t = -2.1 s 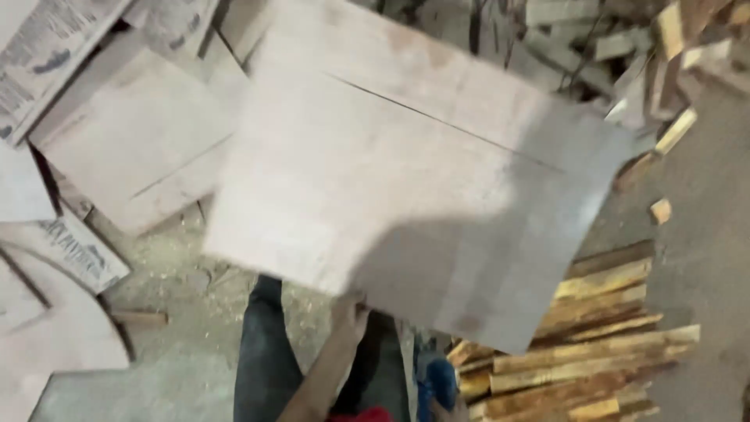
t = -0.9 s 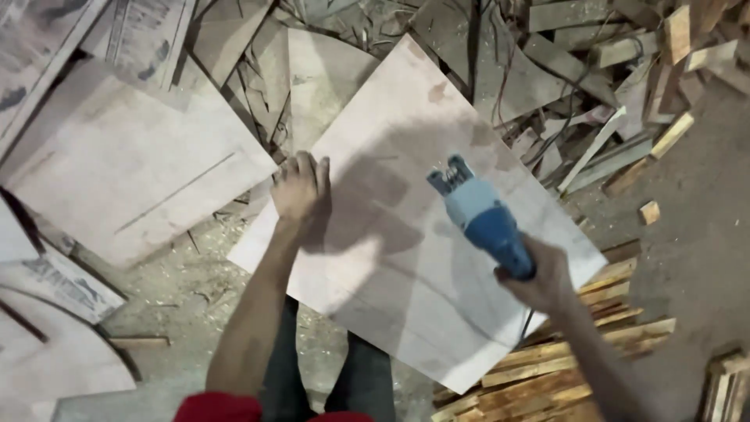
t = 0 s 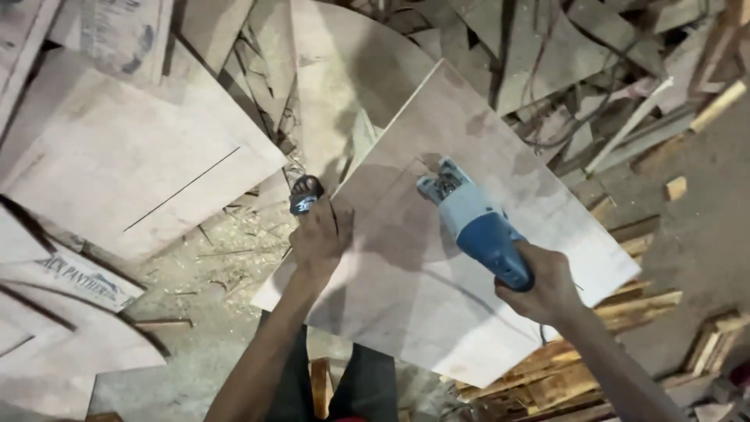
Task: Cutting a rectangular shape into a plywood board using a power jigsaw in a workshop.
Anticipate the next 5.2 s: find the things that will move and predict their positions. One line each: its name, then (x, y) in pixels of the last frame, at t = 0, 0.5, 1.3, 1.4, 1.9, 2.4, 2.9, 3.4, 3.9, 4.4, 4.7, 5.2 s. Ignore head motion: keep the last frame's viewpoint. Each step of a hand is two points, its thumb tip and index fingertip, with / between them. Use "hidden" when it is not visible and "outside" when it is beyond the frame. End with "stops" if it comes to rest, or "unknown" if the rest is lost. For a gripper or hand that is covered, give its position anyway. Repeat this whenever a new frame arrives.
rectangular plywood board: (445, 240) (436, 236) (437, 246) (437, 242) (420, 167) (420, 149) (330, 207) (350, 170) (355, 152) (342, 154) (329, 155) (386, 149)
blue power jigsaw: (478, 227) (473, 204) (469, 194) (494, 211) (473, 364) (466, 402) outside (481, 364) (480, 353) (494, 346) (503, 342) (490, 341)
left hand: (348, 208)/(325, 191) (347, 206)/(332, 206) (346, 203)/(323, 193) (343, 202)/(324, 193) (243, 229)/(223, 229) (427, 287)/(426, 287) (216, 237)/(202, 241) (223, 139)/(212, 149) (229, 146)/(222, 161) (236, 165)/(228, 183) (224, 192)/(228, 204) (269, 151)/(261, 168)
right hand: (503, 278)/(509, 252) (496, 255)/(495, 230) (500, 246)/(499, 212) (516, 267)/(518, 233) (484, 401)/(499, 392) outside outside (496, 414)/(500, 398) (463, 380)/(470, 360) unknown

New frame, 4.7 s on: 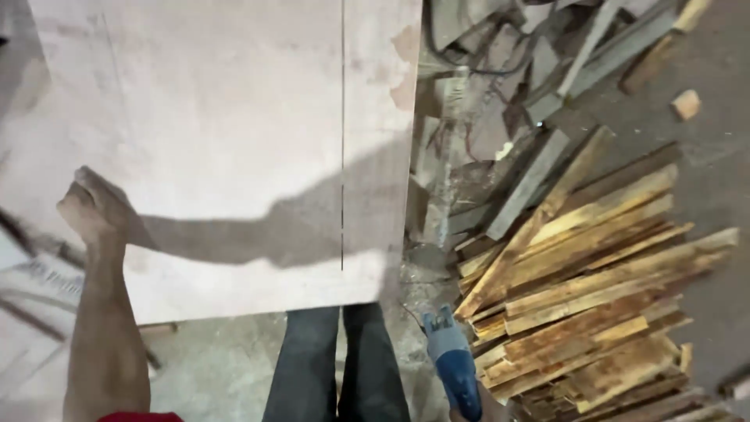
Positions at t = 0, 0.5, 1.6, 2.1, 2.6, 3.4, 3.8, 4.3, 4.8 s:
rectangular plywood board: (240, 135) (298, 125) (295, 158) (258, 169) (249, 164) (245, 130) (251, 119) (246, 120) (248, 124)
blue power jigsaw: (452, 361) (443, 358) (309, 279) (287, 268) (296, 271) (293, 279) (308, 289) (298, 295) (304, 288)
left hand: (84, 174)/(101, 189) (128, 122)/(130, 144) (332, 300)/(330, 296) (306, 300)/(302, 293) (304, 297)/(298, 293) (316, 290)/(310, 286) (320, 284)/(316, 281) (322, 283)/(314, 278) (320, 278)/(315, 277)
right hand: (453, 408)/(461, 374) (451, 418)/(467, 382) (334, 327)/(313, 316) (307, 310)/(290, 298) (316, 304)/(297, 289) (311, 303)/(291, 283) (320, 318)/(321, 305) (303, 322)/(309, 309) (310, 309)/(313, 301)

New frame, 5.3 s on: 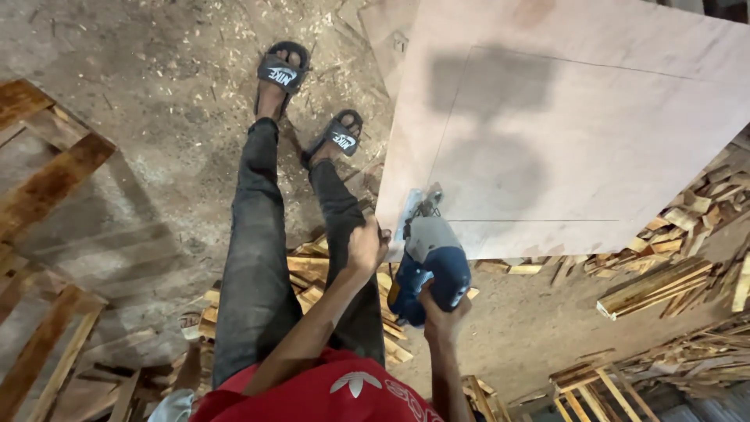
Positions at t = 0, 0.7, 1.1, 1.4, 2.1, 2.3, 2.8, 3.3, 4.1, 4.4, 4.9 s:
rectangular plywood board: (551, 141) (561, 160) (563, 155) (566, 153) (567, 157) (566, 156) (570, 155) (568, 159) (554, 162) (611, 125) (621, 98)
blue power jigsaw: (430, 260) (442, 245) (450, 231) (454, 220) (474, 195) (480, 190) (496, 170) (504, 162) (506, 161) (493, 156) (497, 103)
left hand: (384, 236)/(374, 229) (390, 243)/(380, 224) (389, 241)/(383, 226) (390, 237)/(390, 225) (392, 236)/(389, 226) (392, 235)/(387, 221) (392, 240)/(391, 226) (392, 240)/(389, 230) (390, 222)/(385, 215) (461, 4)/outside (471, 13)/outside
right hand: (424, 286)/(431, 282) (438, 273)/(445, 267) (448, 259)/(453, 254) (455, 251)/(460, 244) (472, 227)/(480, 218) (478, 221)/(485, 214) (494, 203)/(501, 196) (505, 195)/(512, 185) (499, 193)/(505, 185) (483, 186)/(490, 183) (480, 139)/(489, 138)

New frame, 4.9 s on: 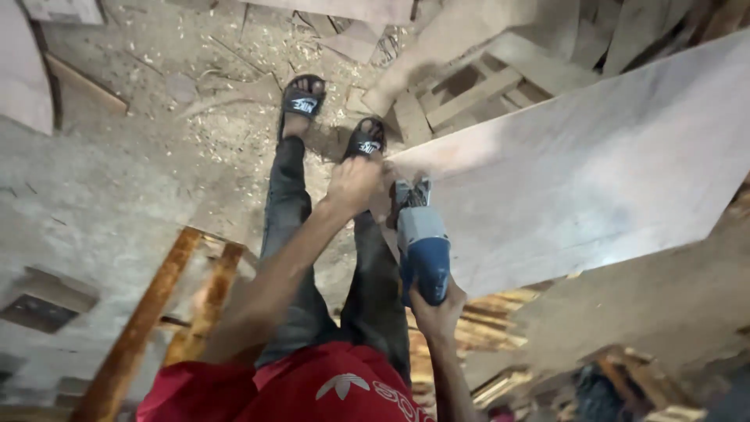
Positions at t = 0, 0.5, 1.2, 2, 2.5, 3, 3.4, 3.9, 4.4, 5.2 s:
rectangular plywood board: (551, 182) (554, 182) (547, 178) (563, 164) (575, 163) (582, 162) (583, 158) (584, 156) (587, 160) (590, 166)
blue power jigsaw: (422, 244) (407, 239) (404, 221) (431, 201) (442, 196) (453, 193) (462, 188) (481, 186) (495, 183) (524, 179)
left hand: (384, 179)/(375, 166) (391, 168)/(377, 161) (384, 158)/(372, 156) (390, 154)/(374, 156) (384, 155)/(372, 154) (386, 155)/(372, 155) (388, 154)/(375, 154) (388, 154)/(377, 157) (390, 159)/(376, 160) (388, 167)/(378, 167)
right hand: (414, 281)/(425, 273) (395, 269)/(411, 259) (395, 247)/(405, 242) (430, 226)/(440, 220) (441, 220)/(452, 217) (453, 218)/(463, 214) (467, 212)/(476, 210) (483, 209)/(492, 206) (503, 208)/(508, 205) (535, 206)/(541, 202)

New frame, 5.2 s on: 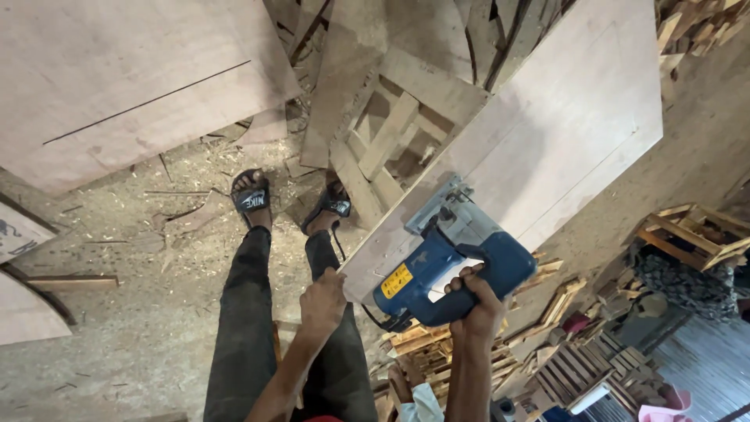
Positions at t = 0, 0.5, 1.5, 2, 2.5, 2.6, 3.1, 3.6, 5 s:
rectangular plywood board: (518, 170) (512, 160) (497, 146) (485, 146) (487, 128) (484, 129) (490, 123) (481, 132) (478, 141)
blue power jigsaw: (451, 254) (455, 241) (424, 242) (428, 239) (431, 215) (431, 210) (442, 194) (448, 182) (491, 123)
left hand: (341, 278)/(333, 281) (335, 280)/(332, 280) (321, 295)/(318, 300) (324, 298)/(322, 302) (329, 298)/(325, 298) (330, 300)/(326, 297) (335, 299)/(330, 298) (336, 302)/(332, 299) (347, 298)/(341, 292)
right hand: (472, 278)/(477, 267) (475, 266)/(481, 255) (438, 268)/(446, 255) (443, 260)/(451, 247) (446, 237)/(453, 222) (447, 232)/(454, 218) (461, 216)/(469, 202) (470, 203)/(477, 188) (519, 137)/(525, 123)

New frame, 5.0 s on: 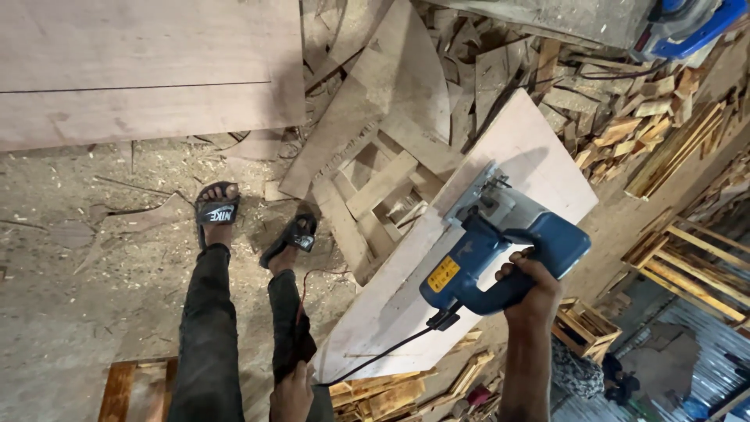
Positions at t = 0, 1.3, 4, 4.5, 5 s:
rectangular plywood board: (459, 246) (455, 248) (355, 211) hidden hidden
blue power jigsaw: (502, 244) (538, 213) hidden (291, 416) (267, 396)
left hand: (310, 373)/(305, 365) (311, 364)/(306, 357) (428, 90)/(426, 76) unknown
right hand: (523, 260)/(526, 251) (567, 225)/(566, 209) unknown

